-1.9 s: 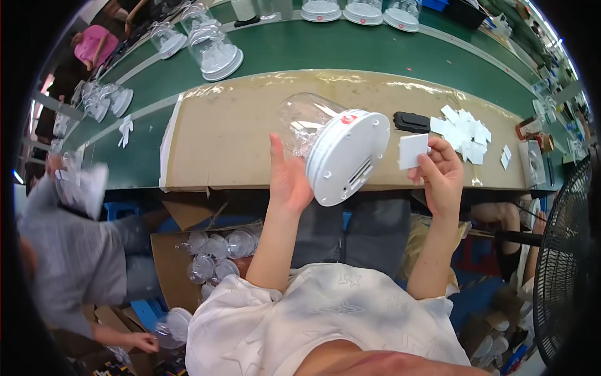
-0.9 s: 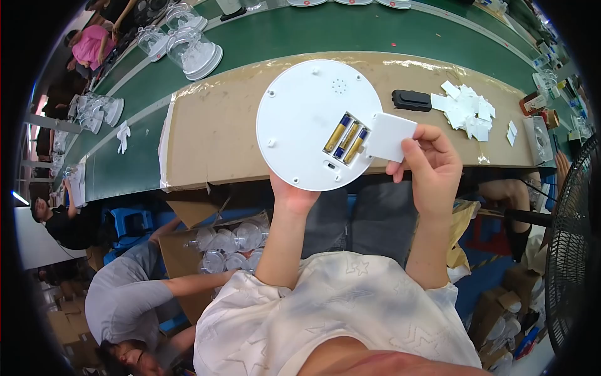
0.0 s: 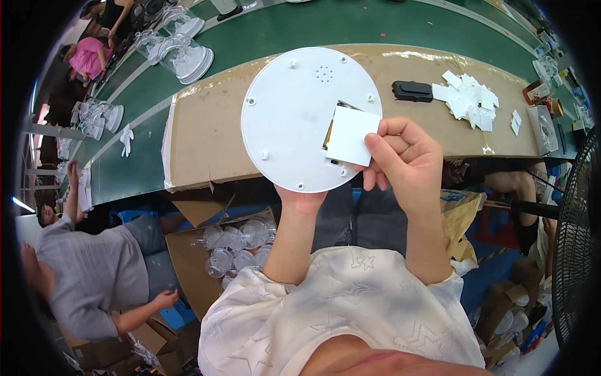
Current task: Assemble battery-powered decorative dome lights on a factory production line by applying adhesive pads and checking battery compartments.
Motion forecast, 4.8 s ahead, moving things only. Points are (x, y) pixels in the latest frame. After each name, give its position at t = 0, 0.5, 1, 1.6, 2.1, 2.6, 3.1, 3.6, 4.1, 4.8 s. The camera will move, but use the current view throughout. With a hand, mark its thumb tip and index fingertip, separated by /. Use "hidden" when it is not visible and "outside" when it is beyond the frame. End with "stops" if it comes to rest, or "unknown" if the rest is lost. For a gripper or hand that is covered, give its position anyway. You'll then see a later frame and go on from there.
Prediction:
clear dome light with white base: (311, 119) (313, 120) (319, 123) (324, 134) (320, 106) (312, 97) (312, 109) (280, 45) (253, 29) (235, 34)
white battery cover: (353, 135) (352, 132) (357, 135) (378, 143) hidden hidden hidden hidden hidden hidden
left hand: (270, 137)/(307, 111) (255, 145)/(292, 114) (255, 148)/(292, 116) (245, 148)/(298, 103) (331, 143)/(260, 87) (342, 137)/(256, 73) (337, 152)/(260, 82) (295, 49)/(240, 33) (262, 25)/(219, 24) (307, 112)/(309, 99)
right hand: (371, 135)/(372, 133) (375, 131)/(369, 130) (374, 134)/(373, 135) (381, 144)/(377, 128) (392, 150)/(383, 145) (496, 134)/(500, 93) (424, 48)/(382, 41) (394, 126)/(384, 127) (389, 137)/(383, 137) (392, 133)/(386, 131)

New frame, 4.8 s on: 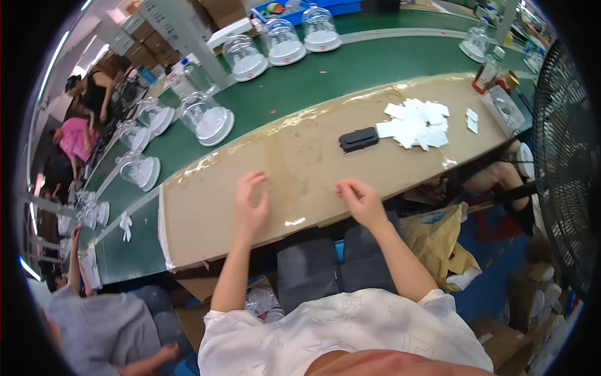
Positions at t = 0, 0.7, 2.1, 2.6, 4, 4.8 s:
left hand: (266, 190)/(264, 178) (288, 207)/(287, 200) (288, 205)/(287, 201) (288, 204)/(287, 200) (283, 206)/(285, 201) (281, 206)/(283, 202)
right hand: (345, 187)/(340, 187) (423, 137)/(426, 129) (424, 136)/(425, 128) (428, 135)/(429, 127) (447, 141)/(444, 139) (438, 140)/(445, 133)

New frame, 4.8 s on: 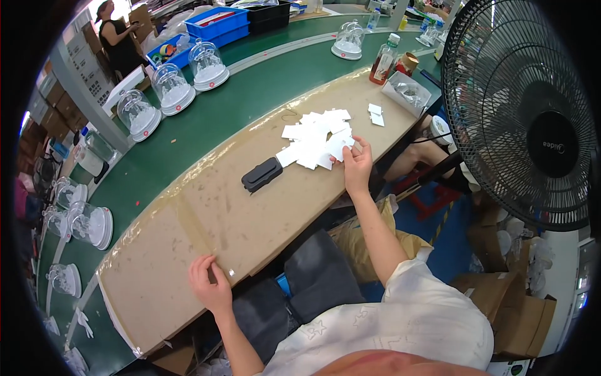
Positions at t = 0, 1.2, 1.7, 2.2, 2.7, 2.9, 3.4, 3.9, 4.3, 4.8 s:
white battery cover: (340, 146) (352, 139) (350, 137) (351, 137) (350, 135) (348, 137) (347, 138) (346, 140) (347, 144) (350, 146)
left hand: (212, 264)/(212, 260) (221, 257)/(219, 254) (219, 257)/(219, 255) (220, 264)/(219, 260) (267, 359)/(257, 358) (310, 362)/(296, 360) (307, 362)/(304, 361) (282, 352)/(272, 351) (247, 326)/(234, 327) (245, 324)/(240, 325)
right hand: (347, 147)/(352, 138) (357, 137)/(354, 130) (356, 135)/(352, 129) (356, 134)/(353, 129) (353, 131)/(351, 126) (352, 131)/(350, 126) (351, 133)/(348, 128) (349, 135)/(346, 129) (349, 141)/(346, 134) (353, 142)/(351, 136)

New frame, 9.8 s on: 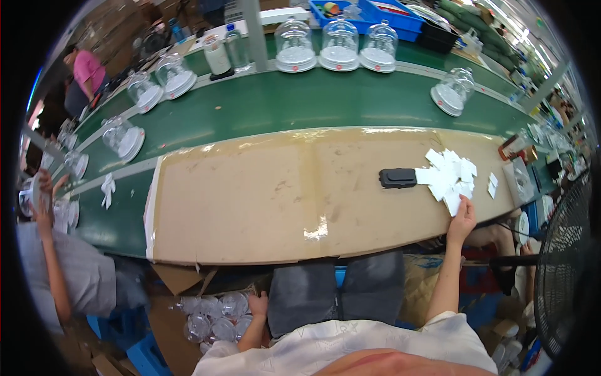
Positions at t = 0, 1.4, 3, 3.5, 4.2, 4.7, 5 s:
clear dome light with white base: (453, 91) (453, 91) (357, 28) (354, 40) (379, 48) (367, 51) (373, 43)
white battery cover: (453, 201) (438, 208) (412, 87) (414, 57) (418, 55) (430, 59) (422, 60)
left hand: (264, 291)/(260, 290) (436, 114)/(434, 96) (326, 34)/(290, 22) (295, 30)/(315, 29) (313, 33)/(348, 29) (316, 41)/(331, 35) (300, 32)/(344, 26)
right hand: (463, 201)/(460, 197) (445, 205)/(445, 201) (421, 92)/(429, 89) (423, 58)/(433, 49) (426, 57)/(431, 54) (437, 65)/(441, 53) (428, 73)/(436, 57)

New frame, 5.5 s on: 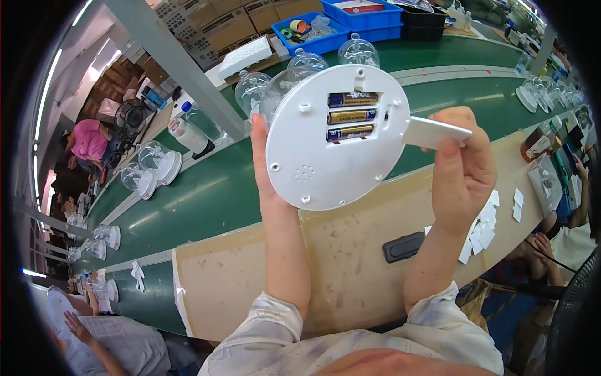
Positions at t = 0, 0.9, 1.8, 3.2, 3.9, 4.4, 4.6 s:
clear dome light with white base: (333, 134) (361, 142) (363, 145) (367, 146) (356, 143) (349, 154) (353, 158)
white battery cover: (436, 133) (399, 145) (396, 135) (404, 148) (393, 152) (388, 176) (391, 174)
left hand: (243, 127)/(293, 105) (270, 120)/(326, 104) (267, 116)/(325, 105) (267, 112)/(332, 93) (263, 117)/(319, 98) (250, 122)/(298, 98) (252, 125)/(299, 99)
right hand: (431, 141)/(445, 109) (421, 137)/(425, 119) (407, 124)/(416, 103) (420, 138)/(429, 112) (410, 137)/(411, 124) (406, 162)/(416, 112) (409, 163)/(423, 105)

